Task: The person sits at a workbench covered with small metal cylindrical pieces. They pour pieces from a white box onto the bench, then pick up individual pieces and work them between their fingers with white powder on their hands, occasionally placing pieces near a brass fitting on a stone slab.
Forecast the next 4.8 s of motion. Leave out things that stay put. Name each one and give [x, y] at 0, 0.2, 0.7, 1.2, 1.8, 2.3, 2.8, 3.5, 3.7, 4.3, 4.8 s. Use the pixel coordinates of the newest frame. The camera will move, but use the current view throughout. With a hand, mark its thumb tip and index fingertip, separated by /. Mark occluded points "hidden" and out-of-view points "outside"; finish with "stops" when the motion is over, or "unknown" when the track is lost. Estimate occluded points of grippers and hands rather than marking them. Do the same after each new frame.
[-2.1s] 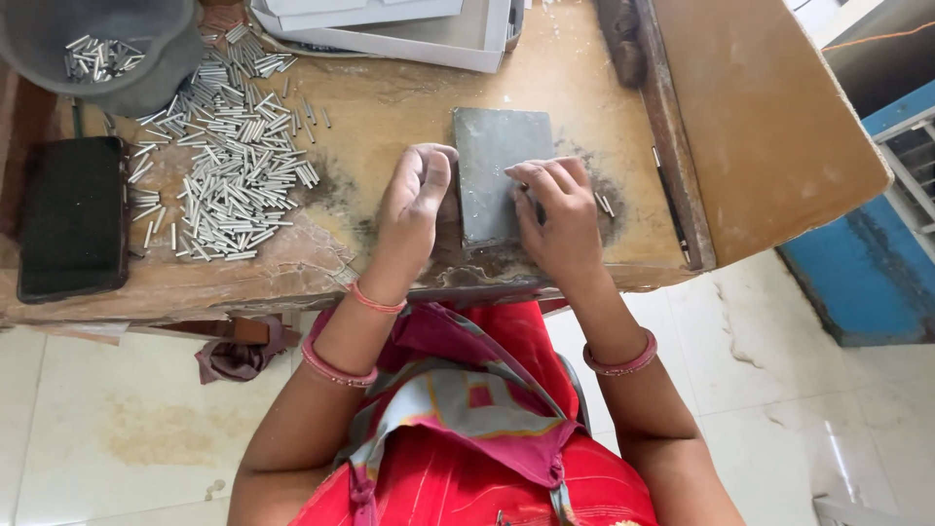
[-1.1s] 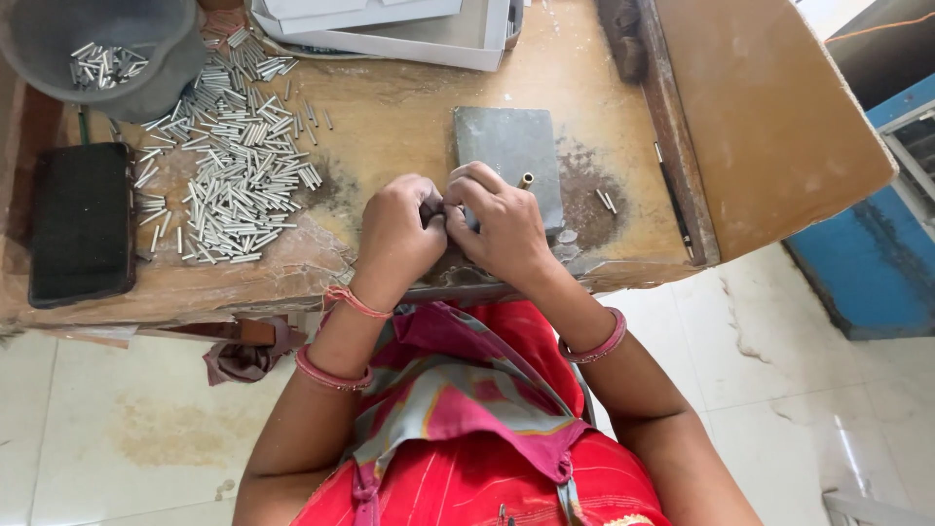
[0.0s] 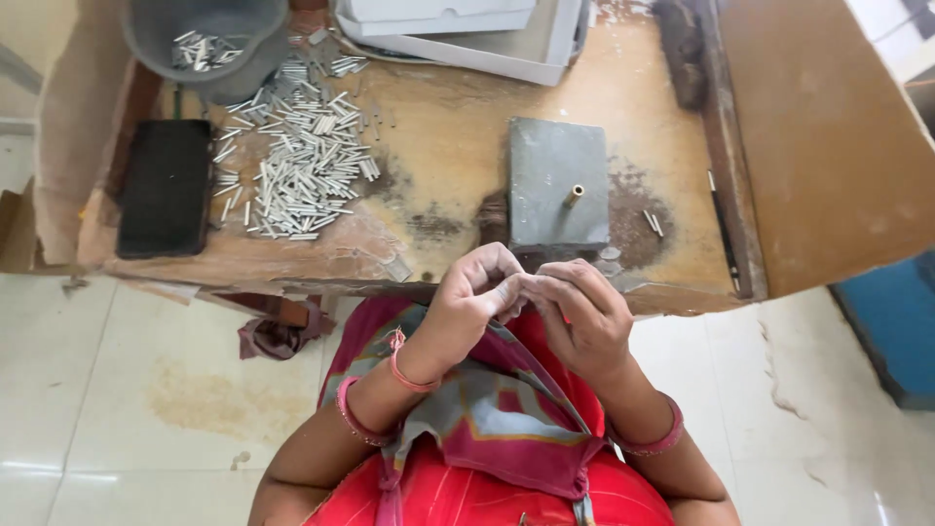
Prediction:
small silver metal tube: hidden hidden hidden hidden [576, 278] [572, 293] [568, 308] [567, 304] [569, 311] [572, 314] [561, 301]
left hand: [518, 276]/[514, 282] [451, 229]/[459, 223] [406, 178]/[416, 168] [412, 180]/[418, 173] [559, 286]/[569, 276] [541, 312]/[553, 292] [562, 316]/[547, 310] [557, 315]/[545, 308] [562, 317]/[549, 309] [566, 321]/[551, 312] [564, 310]/[547, 314]
right hand: [535, 288]/[535, 275] [539, 284]/[541, 277] [567, 283]/[568, 286] [565, 292]/[567, 289] [590, 278]/[581, 285] [572, 312]/[560, 296] [587, 314]/[586, 307] [567, 317]/[575, 282] [584, 317]/[581, 303] [577, 320]/[585, 312] [568, 312]/[572, 301]

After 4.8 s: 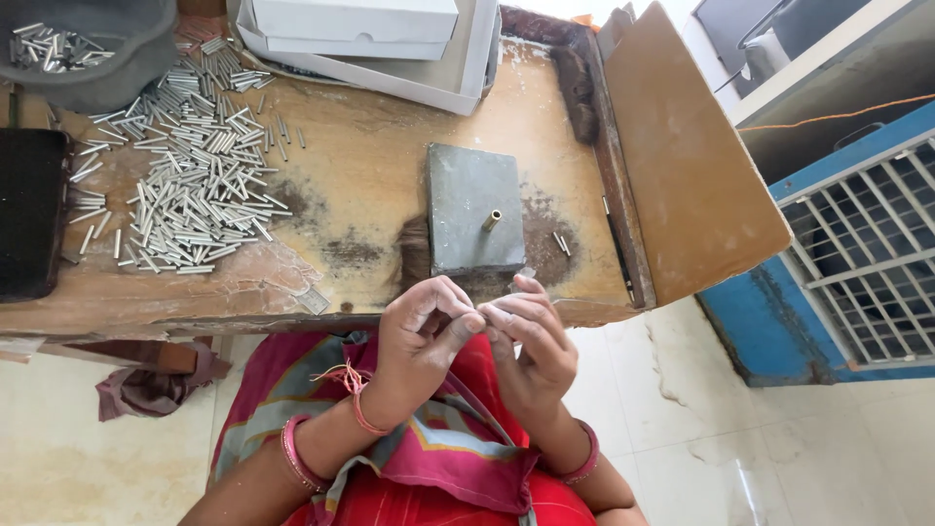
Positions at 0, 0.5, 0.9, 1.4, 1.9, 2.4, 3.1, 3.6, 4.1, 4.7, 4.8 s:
small silver metal tube: [479, 311] [522, 269] [554, 238] stops
left hand: [482, 320]/[466, 325] [469, 310]/[420, 214] [394, 207]/[432, 191] [413, 275]/[419, 253] [421, 281]/[417, 251] [430, 227]/[427, 203] [451, 323]/[446, 322] [291, 235]/[305, 218] [406, 274]/[415, 260] [468, 312]/[481, 299] [471, 323]/[484, 310]
right hand: [486, 322]/[489, 311] [573, 244]/[593, 229] [427, 302]/[428, 281] [432, 265]/[432, 255] [454, 313]/[456, 306] [448, 318]/[447, 309] [458, 338]/[469, 305] [469, 323]/[474, 314] [474, 306]/[478, 299] [495, 308]/[487, 299] [503, 328]/[488, 307]

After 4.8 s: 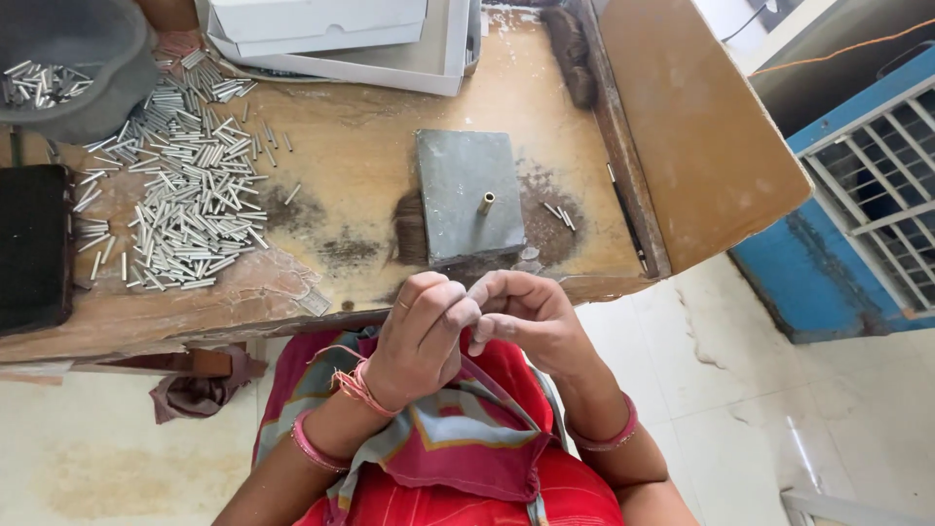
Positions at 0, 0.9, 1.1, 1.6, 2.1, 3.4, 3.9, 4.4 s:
small silver metal tube: hidden [475, 310] [477, 310] [484, 313] [488, 315] [563, 221] stops
left hand: [462, 314]/[471, 300] [469, 317]/[458, 315] [471, 320]/[460, 317] [475, 318]/[464, 316] [478, 322]/[463, 318] [427, 221]/[414, 204] [398, 245]/[398, 236] [398, 259]/[396, 252]
right hand: [498, 316]/[482, 295] [496, 320]/[491, 309] [487, 318]/[484, 306] [498, 318]/[490, 301] [493, 319]/[499, 307] [482, 256]/[481, 252] [420, 261]/[418, 245] [426, 246]/[426, 237]

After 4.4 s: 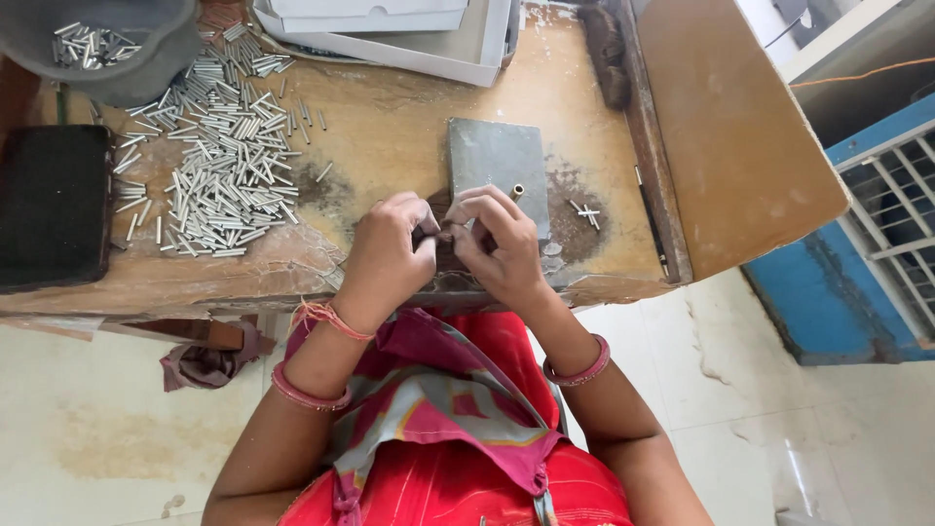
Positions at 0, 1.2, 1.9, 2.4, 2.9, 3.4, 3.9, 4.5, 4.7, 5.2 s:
small silver metal tube: [324, 172] hidden [488, 274] [497, 288] [505, 301] [506, 304] [506, 301] [518, 304] [521, 307] [514, 304]
left hand: [428, 241]/[426, 234] [351, 182]/[343, 156] [471, 275]/[475, 269] [474, 294]/[489, 284] [492, 308]/[480, 304] [493, 307]/[481, 305] [493, 306]/[482, 303] [509, 309]/[499, 304] [510, 309]/[500, 307] [510, 314]/[500, 312]
right hand: [458, 230]/[459, 220] [490, 279]/[489, 271] [499, 273]/[491, 271] [503, 299]/[488, 284] [523, 308]/[520, 303] [523, 311]/[516, 302] [531, 311]/[521, 293] [521, 309]/[534, 294] [525, 310]/[537, 303] [523, 317]/[529, 308]

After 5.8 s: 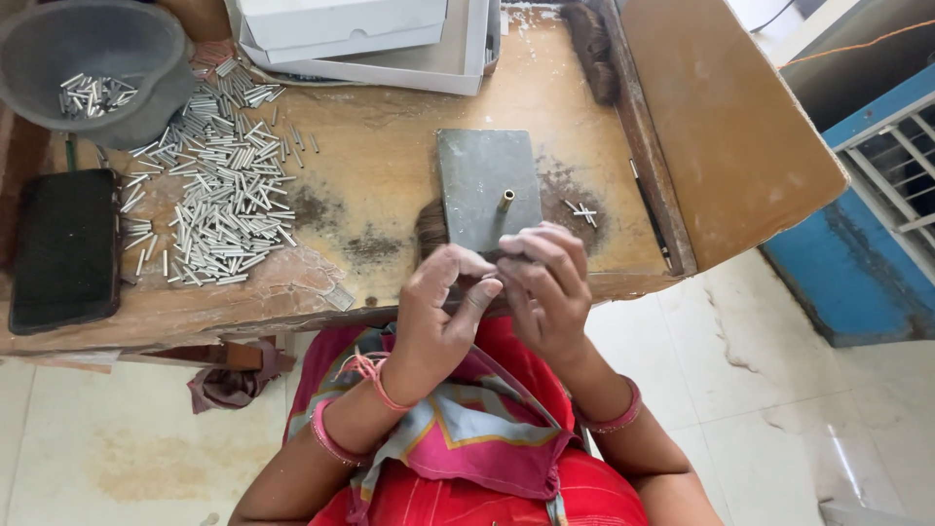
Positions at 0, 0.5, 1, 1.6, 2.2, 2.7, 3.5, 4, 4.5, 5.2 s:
small silver metal tube: [564, 272] [618, 246] stops
small tuft of brown bristles: hidden hidden hidden [439, 230] [463, 272] [384, 258] [434, 292] [452, 274] hidden hidden
left hand: [494, 281]/[485, 272] [419, 209]/[436, 188] [423, 219]/[420, 211] [427, 239]/[424, 220] [452, 267]/[449, 263] [369, 256]/[364, 256] [275, 258]/[289, 228] [428, 268]/[435, 256] [466, 290]/[471, 276] [478, 303]/[467, 300]
right hand: [501, 268]/[504, 260] [514, 239]/[512, 233] [439, 240]/[439, 223] [458, 235]/[458, 227] [462, 298]/[469, 265] [446, 264]/[446, 247] [456, 291]/[452, 283] [463, 281]/[460, 276] [498, 275]/[489, 275] [509, 300]/[507, 296]

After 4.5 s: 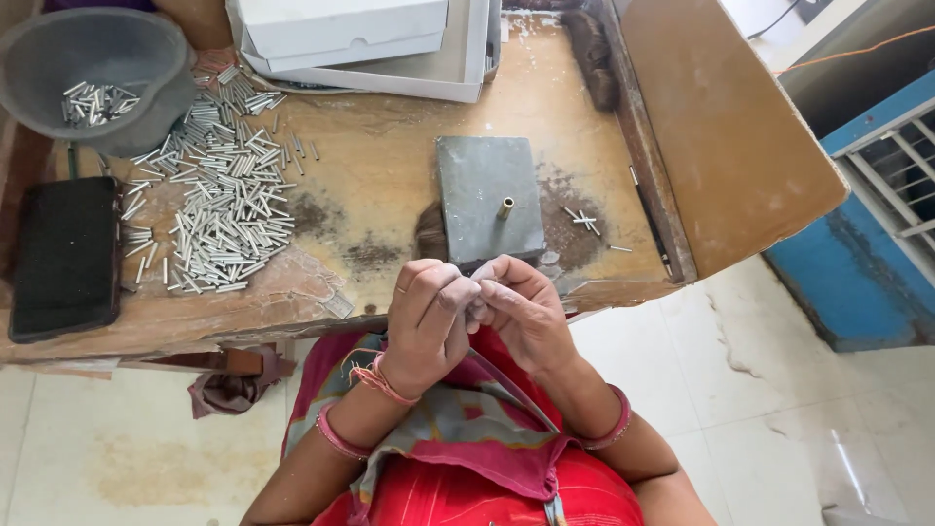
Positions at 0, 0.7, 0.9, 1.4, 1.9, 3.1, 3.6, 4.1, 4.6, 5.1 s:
small silver metal tube: hidden [486, 299] [485, 300] [487, 302] [491, 304] hidden hidden hidden [522, 247] hidden
left hand: [465, 294]/[471, 280] [478, 307]/[466, 304] [478, 308]/[467, 307] [480, 307]/[469, 304] [486, 306]/[476, 306] [487, 321]/[478, 323] [461, 257]/[462, 230] [467, 282]/[461, 296] [405, 250]/[400, 239] [415, 191]/[415, 184]
right hand: [497, 278]/[489, 279] [508, 304]/[506, 300] [510, 306]/[505, 299] [495, 306]/[489, 285] [509, 307]/[506, 295] [536, 276]/[533, 269] unknown

